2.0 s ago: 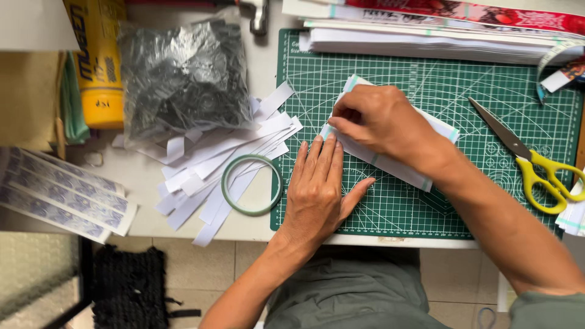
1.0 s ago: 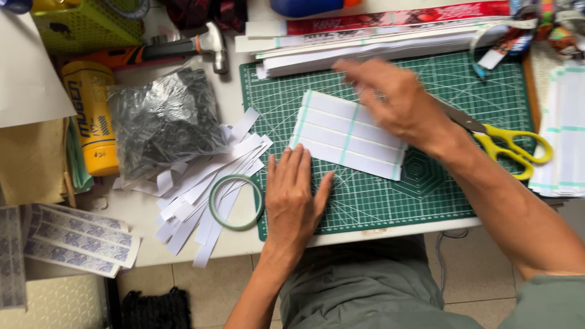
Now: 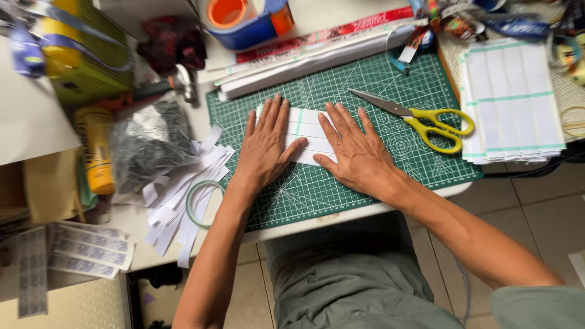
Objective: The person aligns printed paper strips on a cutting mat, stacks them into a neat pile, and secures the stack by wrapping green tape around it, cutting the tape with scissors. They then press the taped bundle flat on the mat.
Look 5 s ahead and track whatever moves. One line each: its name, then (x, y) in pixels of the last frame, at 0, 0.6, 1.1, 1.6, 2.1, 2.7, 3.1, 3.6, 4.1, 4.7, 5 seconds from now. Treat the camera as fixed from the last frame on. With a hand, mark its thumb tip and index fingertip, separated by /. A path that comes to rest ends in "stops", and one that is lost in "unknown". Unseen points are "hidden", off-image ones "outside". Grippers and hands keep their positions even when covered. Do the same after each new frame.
white strip bundle with green tape: (303, 133) (297, 126) (295, 130) (314, 155) (386, 207) (512, 97) stops
blue patterned paper sheet: (32, 272) (32, 272) (32, 272) (32, 272) (32, 272) (32, 272) (32, 272) (32, 272) (9, 265) (77, 229) (294, 182)
yellow-handled scissors: (409, 114) (409, 114) (409, 114) (409, 114) (409, 114) (409, 114) (409, 114) (326, 125) (333, 110) (359, 101) (384, 105)
left hand: (310, 134)/(286, 92) (307, 211)/(310, 195) (333, 229)/(337, 215) (312, 218)/(337, 214) (376, 227)/(376, 212) (374, 131)/(354, 92) (314, 214)/(300, 186) (220, 242)/(207, 234) (31, 262)/(2, 265) (82, 272)/(70, 260) (284, 203)/(290, 182)
right hand: (310, 155)/(319, 108) (309, 130)/(315, 79) (310, 142)/(321, 123) (339, 175)/(343, 156) (416, 234)/(419, 212) outside (429, 138)/(431, 112) (336, 122)/(332, 107) (332, 104)/(331, 93) (360, 106)/(359, 93) (399, 104)/(399, 88)

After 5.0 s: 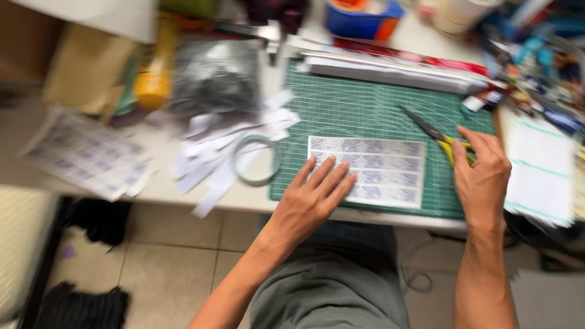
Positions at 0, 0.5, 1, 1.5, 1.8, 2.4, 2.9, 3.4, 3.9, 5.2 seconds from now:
green tape roll: (256, 160) (256, 160) (255, 153) (202, 62) stops
white ribbon strip: hidden hidden hidden hidden hidden (235, 138) (372, 217) (368, 164) (361, 159) (358, 165)
left hand: (335, 192)/(352, 172) (345, 202)/(341, 172) (259, 175)/(258, 167) (206, 83)/(204, 75) (229, 118)/(223, 108) (214, 136)/(214, 126) (356, 226)/(362, 206) (328, 157)/(326, 154) (319, 155)/(317, 145) (313, 162)/(306, 147)
right hand: (456, 144)/(461, 131) (382, 191)/(383, 160) (380, 188)/(384, 161) (380, 188)/(382, 159) (386, 182)/(388, 156) (380, 191)/(388, 161) (381, 239)/(389, 210) (411, 166)/(410, 158) (404, 166)/(410, 156) (404, 174)/(423, 158)

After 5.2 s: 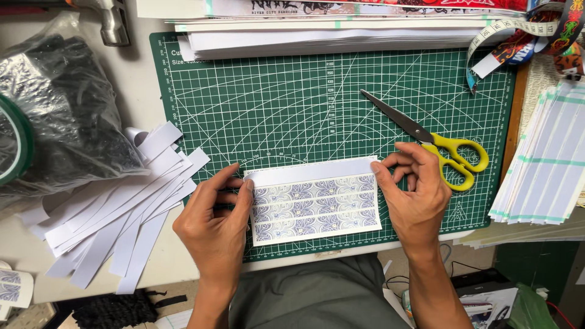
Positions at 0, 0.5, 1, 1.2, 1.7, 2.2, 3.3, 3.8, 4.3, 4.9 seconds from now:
white ribbon strip: hidden hidden hidden hidden hidden hidden hidden (117, 190) (143, 168) (341, 267)
left hand: (251, 184)/(236, 165) (251, 180)/(240, 163) (249, 180)/(236, 164) (249, 183)/(238, 168) (250, 179)/(240, 164) (252, 176)/(241, 158) (103, 194)/(91, 187) (143, 175)/(132, 165) (122, 194)/(119, 193) (320, 282)/(309, 277)
right hand: (375, 165)/(399, 145) (381, 159)/(405, 146) (378, 159)/(406, 142) (377, 162)/(403, 143) (377, 159)/(405, 144) (374, 157)/(397, 134) (423, 125)/(423, 110) (421, 135)/(430, 118) (406, 146)/(412, 131) (356, 259)/(351, 245)

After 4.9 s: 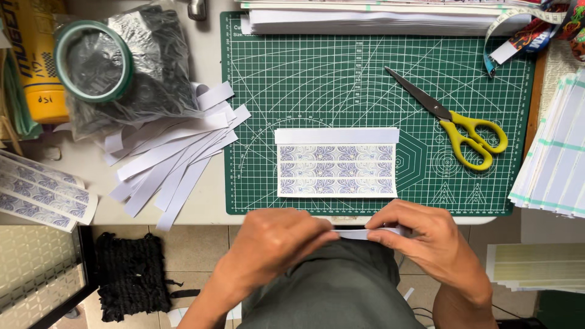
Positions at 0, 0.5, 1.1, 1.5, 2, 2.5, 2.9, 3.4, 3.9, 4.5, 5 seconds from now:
white ribbon strip: (355, 234) (342, 162) (338, 153) stops
left hand: (334, 235)/(323, 230) (286, 165)/(291, 156) (282, 156)/(280, 144) (282, 160)/(278, 146) (281, 158)/(276, 145) (282, 158)/(277, 142) (282, 160)/(277, 145) (282, 159)/(278, 146) (282, 156)/(277, 140) (232, 137)/(230, 134) (190, 136)/(192, 121)
right hand: (371, 236)/(367, 223) (397, 161)/(407, 147) (397, 156)/(428, 124) (401, 164)/(430, 136) (397, 164)/(423, 139) (400, 161)/(424, 139) (399, 164)/(425, 136) (398, 162)/(422, 135) (400, 158)/(422, 137) (422, 147)/(437, 133) (424, 151)/(435, 135)

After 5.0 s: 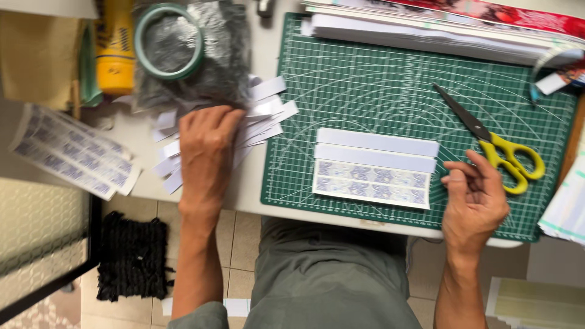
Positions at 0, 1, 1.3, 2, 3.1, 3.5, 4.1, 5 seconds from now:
white ribbon strip: (245, 119) (385, 213) (375, 184) (370, 181) stops
left hand: (234, 125)/(239, 111) (325, 206)/(326, 200) (320, 177)/(326, 168) (318, 175)/(318, 163) (346, 225)/(331, 184) stops
right hand: (456, 171)/(468, 157) (442, 220)/(435, 209) (426, 196)/(432, 183) (419, 191)/(442, 172) (423, 192)/(433, 178) (418, 192)/(427, 179) (416, 192)/(427, 180) (426, 192)/(432, 180)

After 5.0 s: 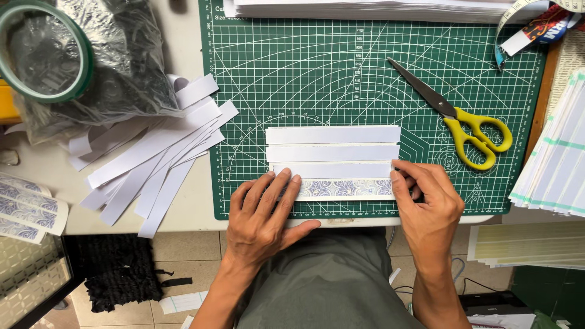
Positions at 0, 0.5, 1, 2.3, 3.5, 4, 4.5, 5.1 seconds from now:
white ribbon strip: (333, 171) (333, 171) (334, 170) (334, 170) (362, 141) (321, 163) (367, 156) outside
white ribbon strip: hidden hidden hidden hidden hidden hidden (51, 128) (49, 164)
left hand: (320, 222)/(297, 180) (320, 223)/(298, 181) (320, 222)/(297, 181) (320, 219)/(297, 180) (324, 190)/(302, 156) (168, 204)/(157, 188) (116, 129)/(49, 117) (18, 176)/(14, 169)
right hand: (393, 173)/(398, 160) (387, 177)/(396, 161) (386, 177)/(395, 161) (390, 174)/(396, 160) (412, 156)/(421, 151) (388, 173)/(386, 157) (423, 147)/(409, 140) outside

